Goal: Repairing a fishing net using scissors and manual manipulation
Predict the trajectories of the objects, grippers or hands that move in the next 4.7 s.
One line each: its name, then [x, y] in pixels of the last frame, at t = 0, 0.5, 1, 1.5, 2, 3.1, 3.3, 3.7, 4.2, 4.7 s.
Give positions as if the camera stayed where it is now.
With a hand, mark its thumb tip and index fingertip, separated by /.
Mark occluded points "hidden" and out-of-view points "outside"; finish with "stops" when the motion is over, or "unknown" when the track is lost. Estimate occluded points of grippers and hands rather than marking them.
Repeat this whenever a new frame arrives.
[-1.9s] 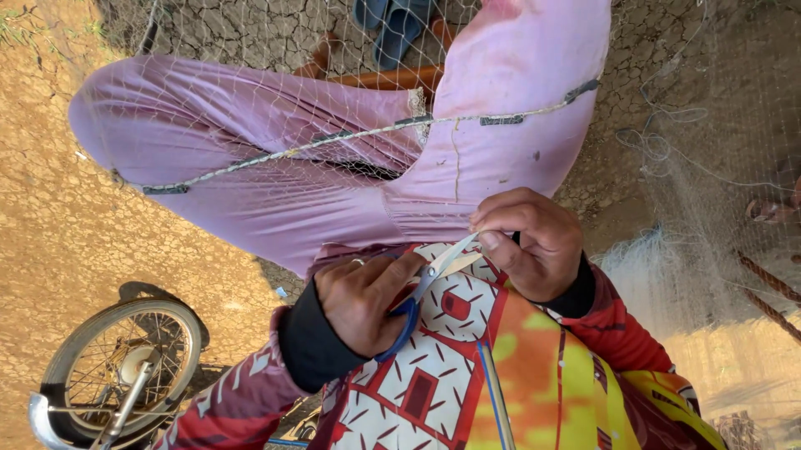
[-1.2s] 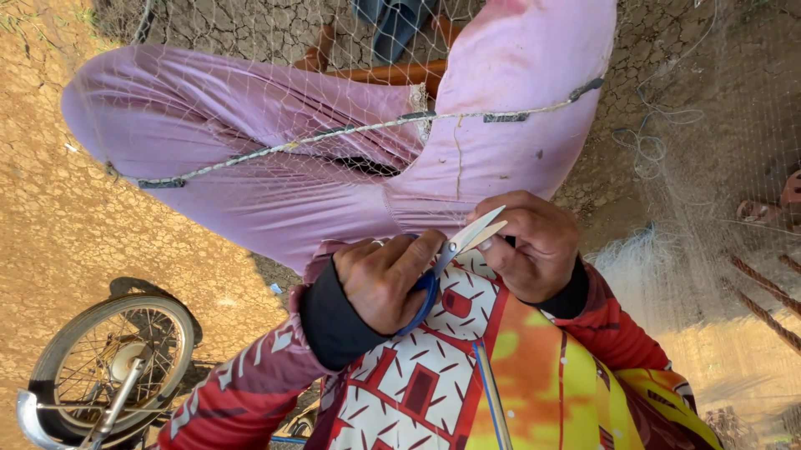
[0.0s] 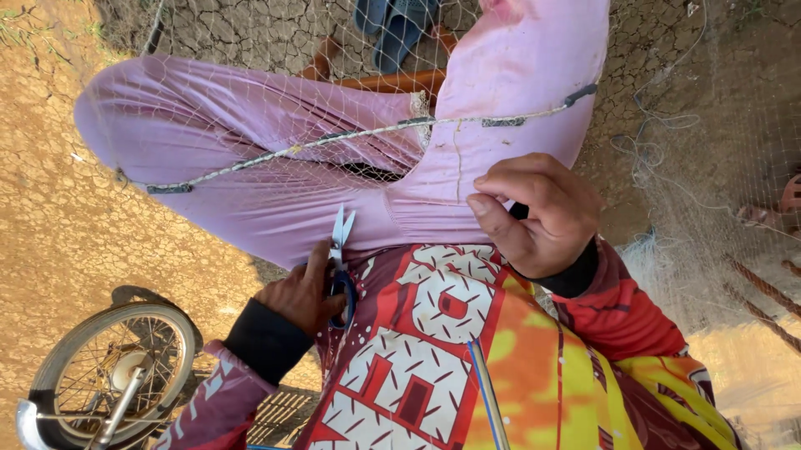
blue netting needle: [488, 395] [487, 388] [282, 287] [429, 173] [394, 205] [482, 186] [508, 183] [553, 215] [389, 159] [552, 337]
fishing net with weighted rope: [376, 130] [383, 123] [430, 125] [499, 135] [486, 144] [479, 133] [481, 127] [466, 120] [409, 132] [379, 141]
left hand: [339, 298]/[322, 250] [492, 444]/[499, 429] [296, 315]/[297, 285] [466, 198]/[422, 184] [448, 230]/[445, 231] [487, 171]/[462, 177] [514, 167]/[506, 167] [552, 212]/[591, 176] [400, 211]/[406, 182] [533, 360]/[531, 335]
right hand: [472, 199]/[484, 184] [458, 297]/[467, 294] [424, 246]/[445, 255] [435, 259]/[451, 253] [490, 187]/[468, 156] [517, 195]/[508, 192] [512, 205]/[506, 196] [487, 236]/[489, 224] [459, 263]/[456, 256] [482, 197]/[482, 186]

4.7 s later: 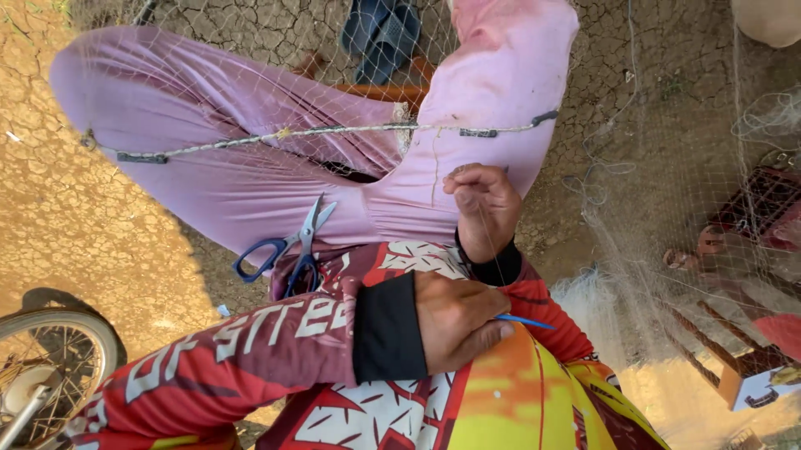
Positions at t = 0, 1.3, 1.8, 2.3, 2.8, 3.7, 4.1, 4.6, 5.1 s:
blue netting needle: [516, 320] [506, 216] [471, 278] hidden hidden [472, 299] [317, 142] [309, 196] [173, 203]
fishing net with weighted rope: [369, 127] [385, 126] [402, 123] [392, 120] [415, 112] [409, 121] [390, 126] [369, 174] [338, 181]
left hand: [502, 327]/[500, 308] [494, 233]/[504, 199] [460, 284]/[471, 261] [482, 314]/[478, 322] [494, 326]/[494, 330] [441, 295]/[458, 282] [296, 149]/[303, 124] [282, 206]/[289, 196] [165, 214]/[166, 196]
right hand: [459, 190]/[459, 182] [470, 212]/[460, 219] [475, 194]/[471, 199] [504, 217]/[496, 224] [507, 225]/[499, 218] [521, 169]/[520, 151] [572, 109]/[572, 98] [575, 198]/[569, 193] [480, 171]/[486, 156]

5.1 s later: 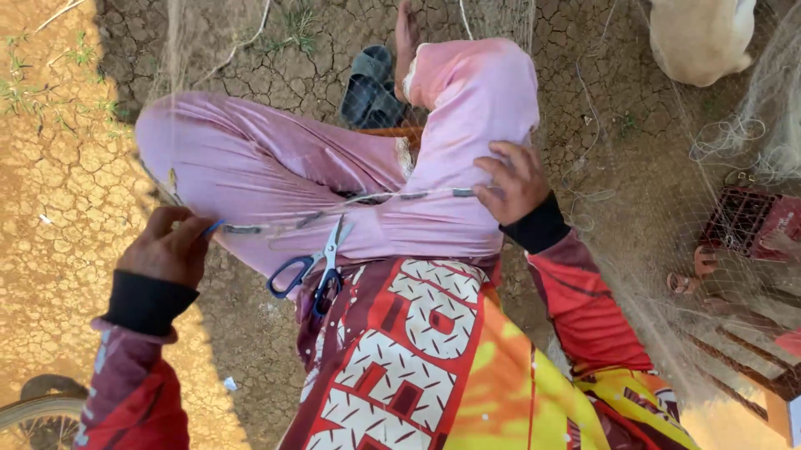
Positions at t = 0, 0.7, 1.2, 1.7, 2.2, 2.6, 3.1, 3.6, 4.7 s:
blue netting needle: [212, 229] [252, 228] [204, 226] [198, 197] [250, 237] [405, 311] [415, 300] [414, 302] [389, 332]
fishing net with weighted rope: [357, 202] [346, 180] [355, 187] [352, 178] [353, 177] [355, 167] [344, 171] [339, 173] [345, 178]
left hand: [205, 239]/[206, 223] [242, 238]/[254, 217] [210, 226]/[203, 219] [199, 198]/[197, 178] [253, 243]/[255, 233] [395, 315]/[415, 300] [407, 304]/[428, 287] [410, 310]/[428, 292] [395, 341]/[407, 336]
right hand: [477, 189]/[480, 175] [525, 175]/[529, 157] [520, 178]/[523, 156] [523, 169]/[528, 143] [503, 159]/[507, 144] [380, 210]/[381, 203] [358, 197]/[356, 188] [357, 205]/[363, 198] [387, 207]/[385, 203]

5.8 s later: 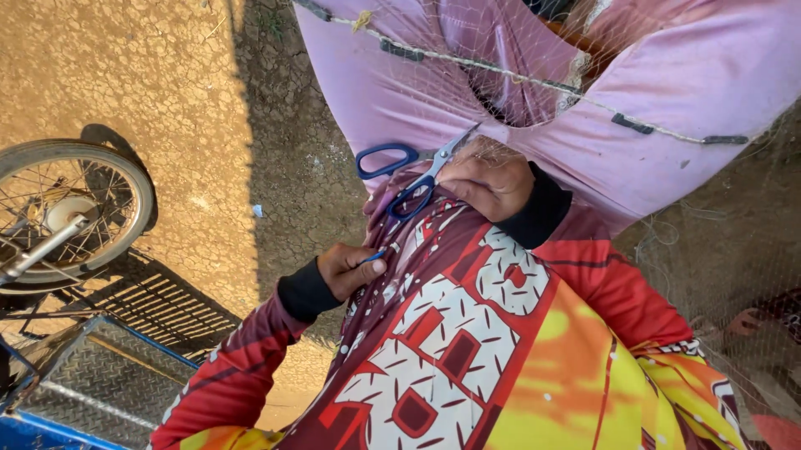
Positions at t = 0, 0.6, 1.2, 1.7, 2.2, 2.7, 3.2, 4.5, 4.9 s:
blue netting needle: [373, 257] [422, 301] [561, 143] [501, 153] [567, 187] [300, 166] [382, 281] [564, 181] [564, 248]
fishing net with weighted rope: [507, 77] [501, 80] [529, 86] [519, 78] [512, 85] [509, 67] [513, 67] [538, 84] [531, 89]
left hand: [375, 263]/[359, 286] [432, 314]/[394, 317] [546, 139]/[527, 104] [476, 136]/[482, 112] [558, 190]/[574, 165] [354, 198]/[332, 150] [367, 281]/[379, 271] [530, 171]/[555, 153] [585, 247]/[592, 246]
right hand: [447, 184]/[441, 181] [448, 172]/[451, 157] [531, 165]/[494, 198] [500, 183]/[492, 172] [481, 180]/[472, 163] [469, 161]/[468, 162] [457, 198]/[457, 188] [457, 209]/[456, 210] [485, 181]/[490, 171]

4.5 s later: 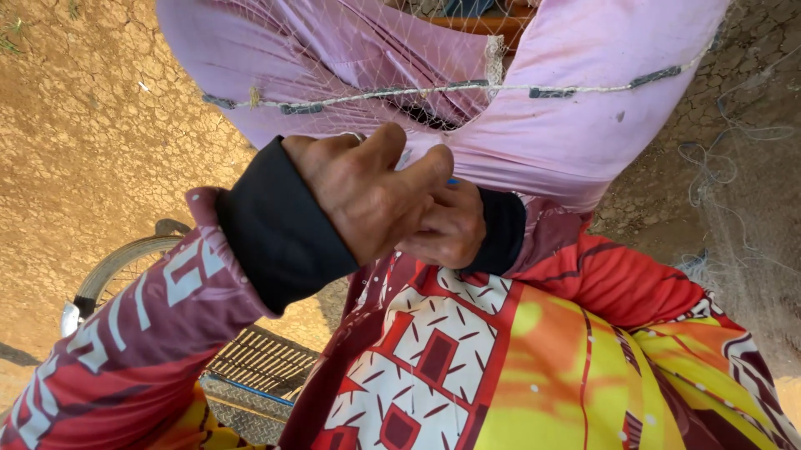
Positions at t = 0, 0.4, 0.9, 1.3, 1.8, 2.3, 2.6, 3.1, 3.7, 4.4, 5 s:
blue netting needle: [451, 183] [440, 257] [468, 271] [433, 212] [432, 193] [443, 205] [408, 337] [417, 252] [419, 270] [431, 259] [442, 273]
fishing net with weighted rope: [425, 90] [425, 95] [417, 91] [416, 96] [416, 95] [417, 95] [412, 93] [406, 91] [415, 88] [410, 93] [416, 91]
left hand: [418, 183]/[428, 161] [462, 249]/[462, 248] [459, 281]/[471, 270] [415, 208]/[407, 181] [412, 196]/[407, 185] [440, 216]/[457, 180] [417, 308]/[422, 293] [396, 267]/[408, 244] [395, 277]/[412, 258] [407, 270]/[419, 250] [419, 281]/[433, 264]
right hand: [396, 228]/[391, 230] [415, 192]/[416, 183] [432, 185]/[444, 164] [492, 170]/[483, 171] [477, 188]/[471, 193] [467, 182]/[465, 183] [447, 163]/[441, 165] [429, 191]/[419, 186] [446, 183]/[433, 171] [454, 181]/[449, 181] [472, 178]/[460, 169]

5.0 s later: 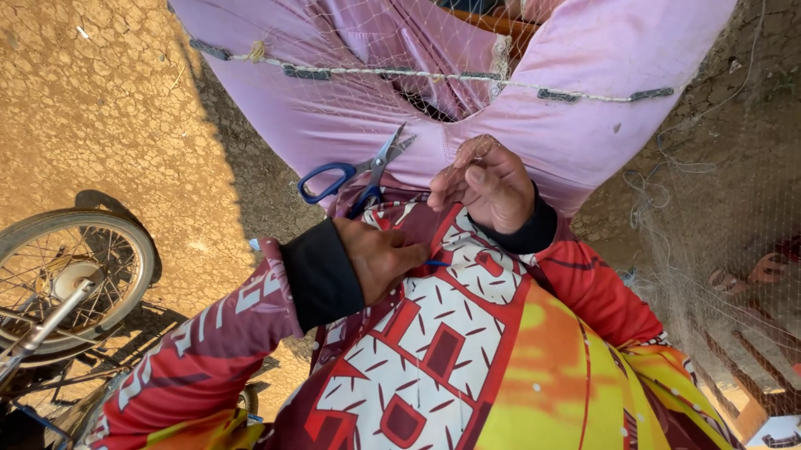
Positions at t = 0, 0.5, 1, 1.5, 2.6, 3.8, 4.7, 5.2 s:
blue netting needle: [436, 264] [424, 263] [451, 165] [458, 186] [493, 287] [534, 291] [453, 167] [502, 154]
left hand: [412, 270]/[426, 254] [401, 264]/[413, 258] [432, 174]/[445, 134] [418, 180]/[449, 163] [477, 266]/[478, 261] [519, 267]/[512, 261] [423, 172]/[428, 157] [477, 169]/[492, 135]
right hand: [476, 171]/[464, 162] [478, 173]/[468, 162] [464, 178]/[476, 129] [470, 173]/[477, 125] [463, 190]/[465, 166] [465, 198]/[480, 171] [510, 155]/[497, 150] [492, 152]/[475, 149]

